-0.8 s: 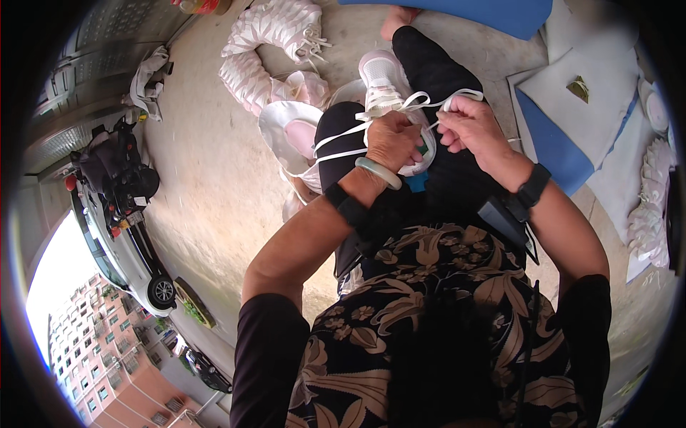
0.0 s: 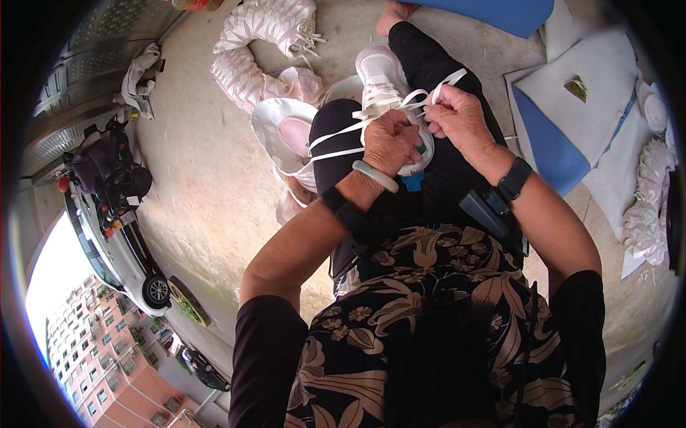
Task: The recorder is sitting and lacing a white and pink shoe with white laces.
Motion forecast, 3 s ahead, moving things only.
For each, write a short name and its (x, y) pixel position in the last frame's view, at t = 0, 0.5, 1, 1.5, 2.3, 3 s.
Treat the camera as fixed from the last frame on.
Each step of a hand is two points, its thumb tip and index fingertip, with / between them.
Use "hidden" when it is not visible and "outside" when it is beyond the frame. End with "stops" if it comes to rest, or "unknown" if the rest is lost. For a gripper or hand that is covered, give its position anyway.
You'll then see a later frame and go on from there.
white and pink shoe: (387, 98) (387, 99) (387, 100) (389, 100) (393, 111) (393, 111)
white shoelace: (418, 103) (416, 102) (414, 101) (409, 99) (395, 114) (390, 114)
left hand: (418, 128)/(416, 127) (416, 129)/(416, 126) (412, 128)/(417, 120) (413, 130)/(419, 122) (375, 151)/(376, 155) (352, 132)/(350, 113)
right hand: (428, 107)/(426, 107) (427, 107)/(426, 106) (424, 112)/(423, 108) (418, 109)/(417, 109) (415, 113)/(417, 111) (443, 102)/(442, 100)

